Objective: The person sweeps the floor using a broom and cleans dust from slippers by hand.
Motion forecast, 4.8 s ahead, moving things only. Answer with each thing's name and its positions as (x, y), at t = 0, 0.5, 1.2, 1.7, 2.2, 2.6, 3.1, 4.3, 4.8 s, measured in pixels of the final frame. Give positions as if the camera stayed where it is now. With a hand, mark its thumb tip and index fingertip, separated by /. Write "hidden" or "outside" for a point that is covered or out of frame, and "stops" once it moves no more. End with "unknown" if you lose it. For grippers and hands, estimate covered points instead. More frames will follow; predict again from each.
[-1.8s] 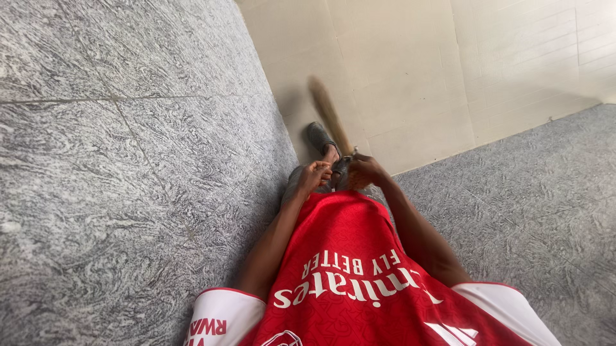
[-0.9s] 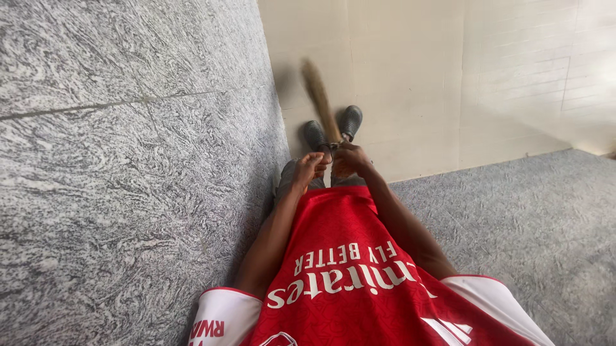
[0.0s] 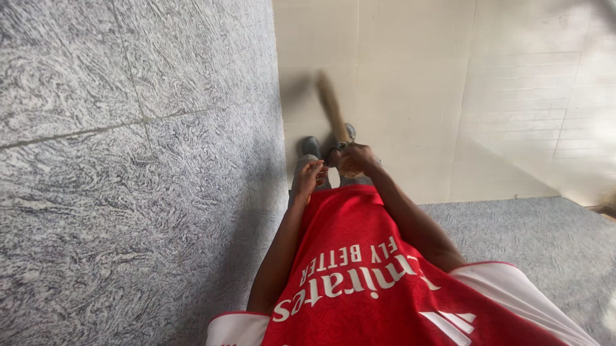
straw hand broom: (333, 113) (370, 101) (321, 88) (357, 59) (335, 60) (368, 34) (328, 38) outside outside
left hand: (319, 164)/(323, 163) (316, 160)/(319, 160) (306, 130)/(308, 130) (307, 113)/(312, 113) (292, 106)/(295, 107) (300, 99)/(304, 101) (304, 79)/(307, 81) (318, 52)/(322, 55) (320, 22)/(324, 25)
right hand: (345, 151)/(345, 151) (368, 131)/(369, 136) (330, 122)/(331, 126) (346, 107)/(343, 110) (338, 96)/(337, 99) (353, 88)/(351, 88) (330, 81)/(330, 80) (371, 34)/(369, 38) (330, 31)/(326, 26)

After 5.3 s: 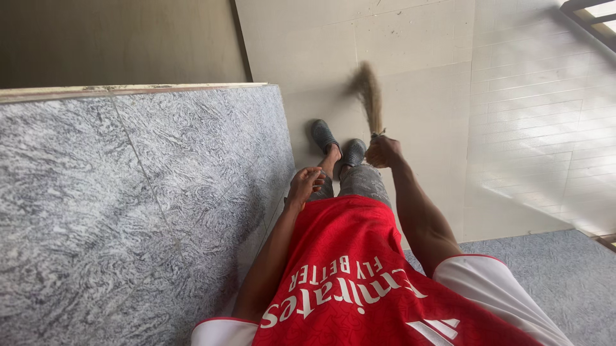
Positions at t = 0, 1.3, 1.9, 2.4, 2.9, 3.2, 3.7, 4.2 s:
straw hand broom: (372, 104) (338, 74) (370, 51) (310, 63) (376, 30) (347, 19) (339, 18) outside
left hand: (316, 171)/(320, 170) (308, 147)/(312, 147) (315, 119)/(318, 121) (322, 108)/(325, 109) (317, 107)/(320, 109) (318, 87)/(322, 88) (295, 77)/(299, 79) (297, 57)/(301, 59)
right hand: (373, 139)/(373, 145) (342, 130)/(341, 123) (368, 91)/(366, 93) (331, 101)/(327, 100) (377, 74)/(375, 76) (350, 83)/(347, 81) (348, 65)/(346, 66) (339, 62)/(340, 59)

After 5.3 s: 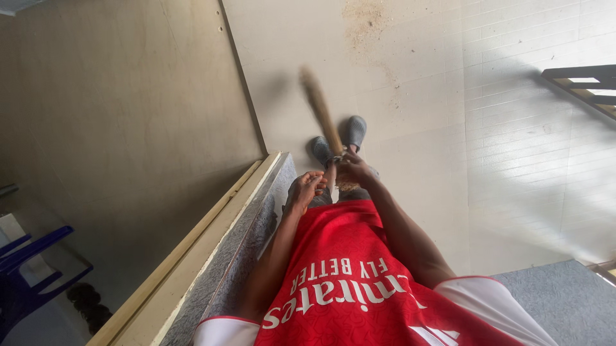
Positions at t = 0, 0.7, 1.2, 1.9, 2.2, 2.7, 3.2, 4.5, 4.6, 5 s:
straw hand broom: (322, 115) (385, 87) (320, 92) (376, 64) (305, 77) (358, 53) (278, 75) (296, 42) (309, 34) (329, 15)
left hand: (319, 177)/(323, 175) (327, 152)/(330, 150) (333, 145)/(336, 144) (323, 125)/(327, 125) (312, 122)/(316, 123) (300, 119)/(304, 118) (295, 112)/(299, 112) (273, 110)/(277, 110) (273, 105)/(278, 105) (285, 74)/(291, 74)
right hand: (341, 159)/(339, 152) (380, 127)/(378, 130) (333, 125)/(327, 126) (363, 114)/(361, 112) (319, 119)/(316, 118) (355, 98)/(352, 97) (294, 112)/(292, 111) (312, 81)/(313, 82) (326, 71)/(325, 75) (327, 74)/(323, 72)

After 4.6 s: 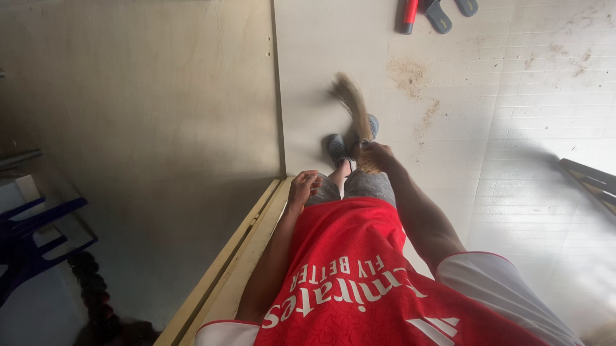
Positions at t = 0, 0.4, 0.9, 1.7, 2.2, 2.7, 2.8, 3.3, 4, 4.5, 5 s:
straw hand broom: (358, 111) (380, 103) (355, 91) (311, 76) (380, 56) (305, 41) (301, 48) (396, 18) (333, 6) outside outside
left hand: (314, 175)/(317, 173) (332, 154)/(336, 152) (333, 155)/(336, 154) (315, 118)/(319, 118) (299, 108)/(304, 110) (296, 97)/(301, 98) (294, 96)/(299, 96) (314, 61)/(318, 62) (315, 27)/(318, 27) outside outside
right hand: (366, 147)/(364, 149) (367, 153)/(363, 149) (357, 125)/(360, 129) (323, 122)/(319, 120) (375, 94)/(372, 98) (315, 92)/(313, 90) (311, 89)/(307, 86) (376, 54)/(374, 56) (332, 49)/(326, 43) (314, 26)/(313, 21) outside

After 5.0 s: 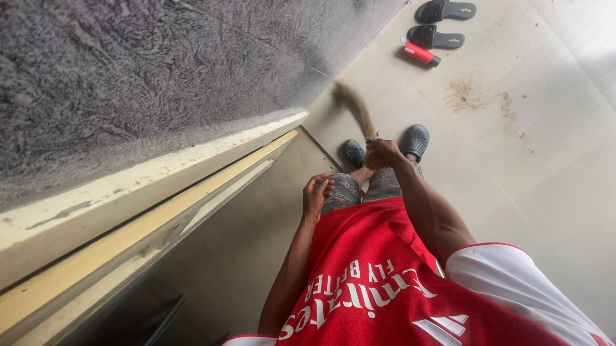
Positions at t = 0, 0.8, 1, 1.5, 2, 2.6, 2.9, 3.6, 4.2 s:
straw hand broom: (362, 113) (409, 86) (398, 78) (448, 72) (473, 87) (505, 66) (496, 52) (468, 64) (485, 68)
left hand: (325, 181)/(328, 176) (343, 159)/(344, 156) (355, 144)/(357, 142) (385, 134)/(386, 132) (410, 131)/(411, 127) (445, 113)/(444, 101) (452, 67)/(448, 64) (455, 65)/(451, 65) (442, 40)/(435, 40)
right hand: (367, 148)/(367, 148) (382, 122)/(380, 123) (375, 125)/(377, 123) (412, 112)/(409, 112) (437, 133)/(434, 128) (429, 124)/(447, 118) (435, 89)/(455, 87) (436, 78)/(458, 80) (422, 36)/(442, 27)

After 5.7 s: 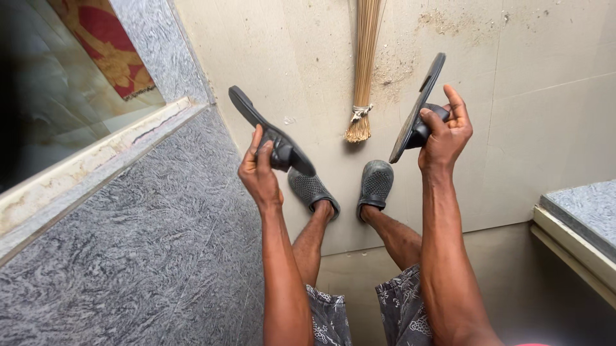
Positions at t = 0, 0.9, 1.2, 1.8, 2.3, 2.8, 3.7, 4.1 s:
black slide slipper: (420, 110) (440, 137) (384, 155) (466, 119) (423, 150) (374, 158) (350, 144) (365, 127)
black slide slipper: (272, 134) (268, 144) (313, 150) (280, 144) (304, 134) (332, 151) (309, 108) (304, 127)
left hand: (268, 144)/(262, 130) (266, 153)/(266, 139) (303, 148)/(293, 124) (272, 150)/(264, 124) (270, 140)/(281, 121) (319, 143)/(326, 125) (316, 136)/(324, 128) (286, 135)/(304, 121)
right hand: (424, 112)/(445, 85) (409, 114)/(426, 81) (385, 125)/(395, 94) (426, 109)/(443, 79) (412, 110)/(404, 89) (366, 125)/(353, 102) (320, 160)/(357, 97) (338, 156)/(364, 91)

